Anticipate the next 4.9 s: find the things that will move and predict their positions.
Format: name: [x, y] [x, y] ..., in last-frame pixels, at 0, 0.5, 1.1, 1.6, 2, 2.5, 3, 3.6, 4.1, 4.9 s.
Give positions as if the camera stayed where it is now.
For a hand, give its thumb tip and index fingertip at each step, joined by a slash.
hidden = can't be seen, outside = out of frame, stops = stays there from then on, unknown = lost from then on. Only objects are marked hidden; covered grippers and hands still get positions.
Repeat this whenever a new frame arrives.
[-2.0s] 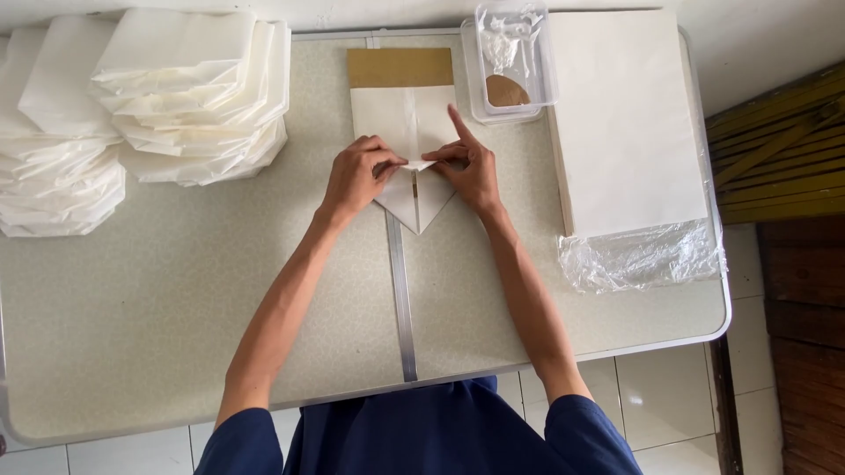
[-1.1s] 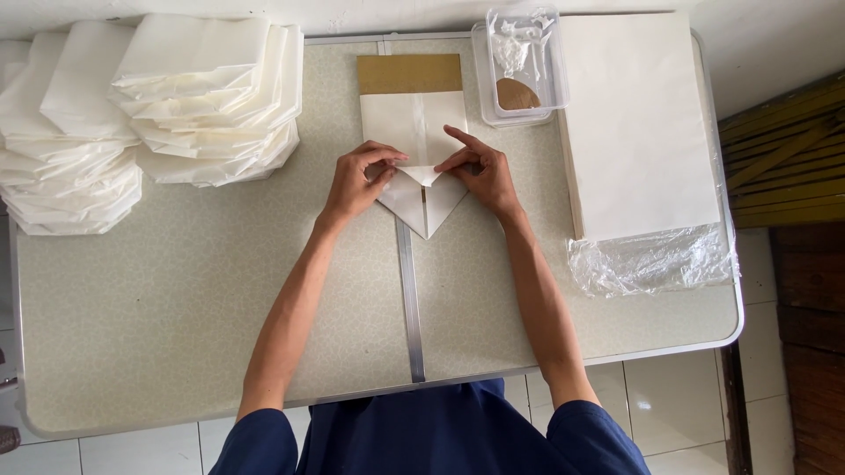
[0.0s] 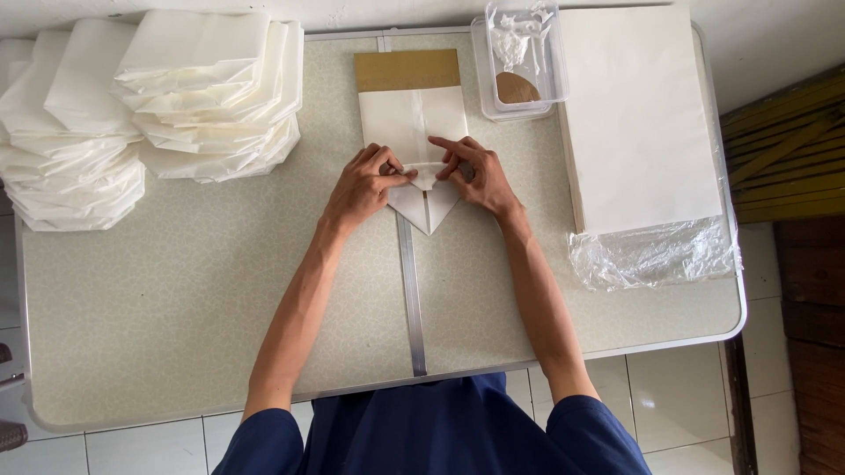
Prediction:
white paper bag: [415, 144] [413, 144] [413, 141] [413, 140] [413, 142] [414, 140] [413, 133] [413, 123] stops
left hand: [390, 176]/[409, 184] [393, 176]/[407, 179] [417, 173]/[424, 166] [428, 181]/[430, 175] [429, 193]/[435, 184] [438, 204]/[447, 172] [429, 193]/[438, 164] [411, 190]/[420, 170] [412, 193]/[421, 172] [413, 192]/[410, 180]
right hand: [453, 178]/[431, 142] [439, 163]/[446, 114] [438, 164]/[444, 122] [434, 158]/[439, 123] [440, 158]/[446, 119] [442, 154]/[447, 119] [452, 145]/[444, 126] [452, 141]/[439, 128] [462, 139]/[448, 128] [520, 64]/[507, 51]

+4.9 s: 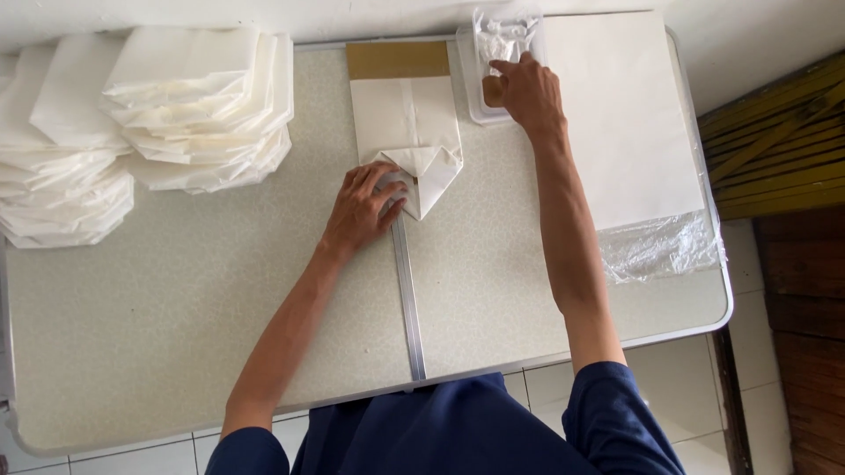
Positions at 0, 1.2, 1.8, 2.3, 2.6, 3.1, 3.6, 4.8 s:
left hand: [405, 199]/[403, 187] [405, 202]/[416, 195] [407, 202]/[419, 196] [408, 202]/[419, 196] [407, 203]/[419, 196] [405, 204]/[418, 197] [406, 203]/[420, 197] [416, 214]/[409, 208]
right hand: [505, 73]/[492, 60] [441, 198]/[422, 207] [446, 193]/[427, 210] [441, 196]/[429, 213] [439, 197]/[423, 211] [446, 194]/[424, 212] [450, 194]/[425, 214] [451, 184]/[437, 170]

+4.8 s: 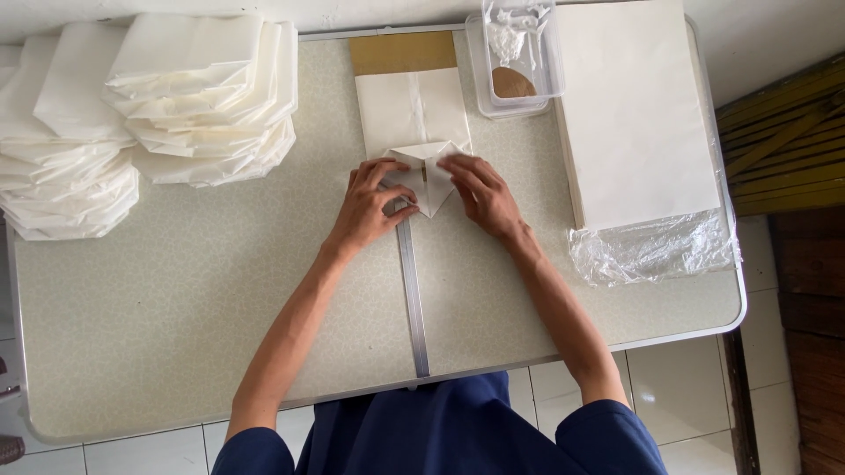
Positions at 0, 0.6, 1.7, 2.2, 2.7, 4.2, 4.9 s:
left hand: [417, 209]/[410, 202] [417, 205]/[420, 170] [417, 210]/[412, 205] [422, 225]/[413, 204] [420, 211]/[412, 207] [416, 179]/[422, 161] [423, 179]/[434, 131]
right hand: [453, 179]/[438, 165] [450, 168]/[427, 140] [444, 190]/[432, 178] [440, 196]/[430, 187] [438, 199]/[429, 191] [431, 180]/[433, 149] [430, 181]/[442, 137]

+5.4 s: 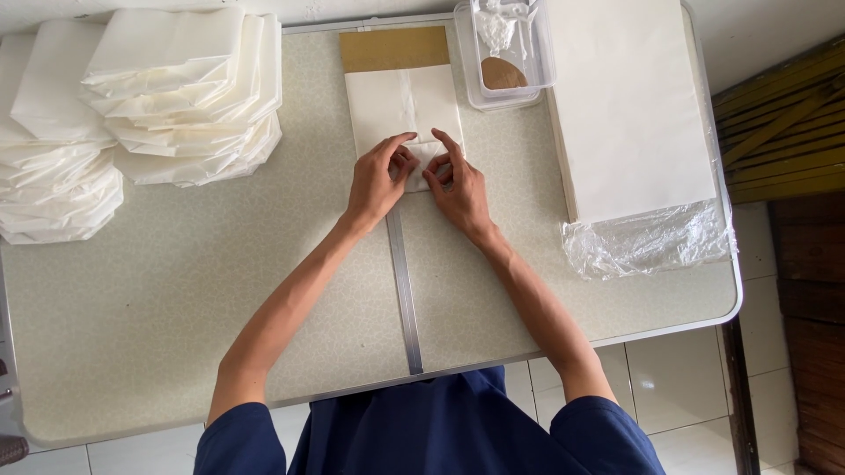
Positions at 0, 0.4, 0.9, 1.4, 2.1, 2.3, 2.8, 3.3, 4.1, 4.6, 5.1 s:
left hand: [416, 161]/[417, 135] [399, 183]/[415, 156] [405, 175]/[409, 151] [408, 178]/[413, 169] [406, 181]/[401, 132] [404, 187]/[401, 135] [404, 185]/[408, 143] [413, 184]/[416, 156] [399, 176]/[356, 127] [393, 188]/[378, 119] [402, 177]/[394, 155]
right hand: [427, 175]/[436, 131] [425, 177]/[431, 141] [425, 170]/[435, 130] [426, 172]/[432, 132] [421, 178]/[432, 129] [421, 181]/[431, 131] [421, 177]/[434, 132] [429, 169]/[434, 135] [426, 174]/[459, 116] [435, 170]/[466, 110] [471, 151]/[498, 97]

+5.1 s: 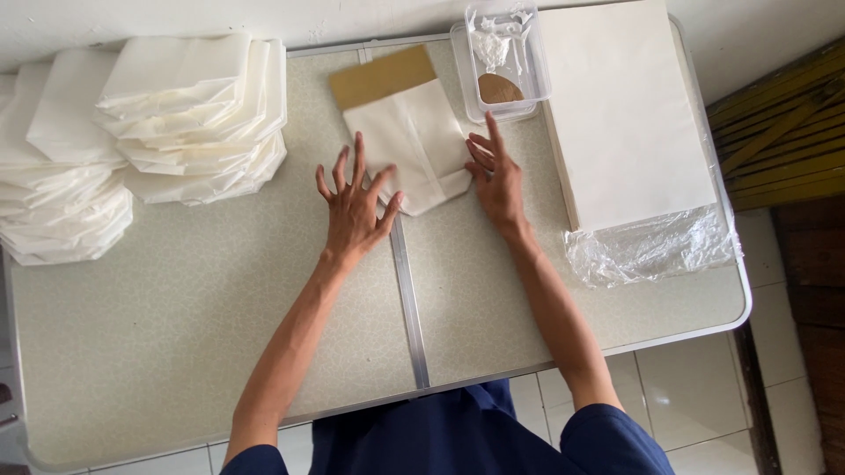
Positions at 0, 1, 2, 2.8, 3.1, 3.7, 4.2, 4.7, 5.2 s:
white paper bag: [411, 146] [414, 178] [411, 173] [405, 167] [420, 157] [412, 158] [415, 161] [440, 155] [455, 155]
yellow-brown cardboard template: [383, 77] [331, 171] [326, 174] [314, 172] [335, 159] [329, 159] [329, 160] [341, 159] [354, 159]
left hand: [401, 194]/[394, 172] [358, 159]/[354, 157] [391, 181]/[338, 121] [350, 155]/[341, 134] [315, 151]/[302, 132] [329, 153]/[329, 165] stops
right hand: [468, 167]/[492, 114] [480, 156]/[510, 114] [483, 160]/[493, 128] [468, 159]/[517, 122] [485, 154]/[532, 121] [478, 159]/[510, 125] [484, 160]/[529, 130] [506, 156]/[547, 136] [500, 147]/[531, 111]

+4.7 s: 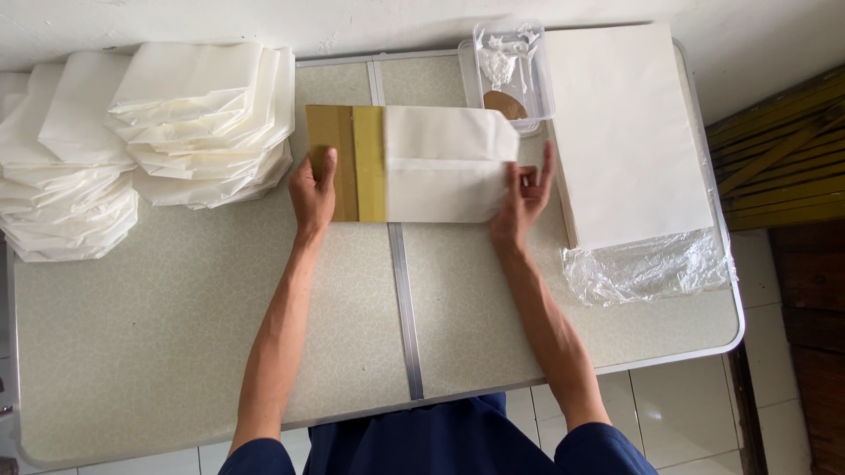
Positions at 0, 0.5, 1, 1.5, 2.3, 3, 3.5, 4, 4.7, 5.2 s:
white paper bag: [449, 164] [464, 165] [513, 163] [554, 109] [427, 138] [437, 134] [407, 120] [260, 76] [203, 67] [203, 67]
yellow-brown cardboard template: [351, 164] [363, 164] [393, 164] [417, 210] [421, 228] [421, 228] [421, 228] [420, 212] [423, 215] [416, 208]
left hand: [331, 156]/[334, 170] [334, 155]/[336, 170] [344, 149]/[341, 164] [369, 171]/[355, 132] [416, 197]/[403, 191] [407, 193]/[400, 173] [354, 174]/[399, 182] [430, 231]/[403, 230] [400, 214]/[390, 214] [423, 214]/[424, 212]
right hand: [514, 167]/[556, 149] [510, 158]/[542, 124] [567, 153]/[603, 128] [581, 153]/[648, 148] [475, 173]/[479, 154] [487, 177]/[498, 148] [457, 174]/[540, 128] [343, 96]/[413, 46] [240, 78]/outside [404, 159]/[403, 113]

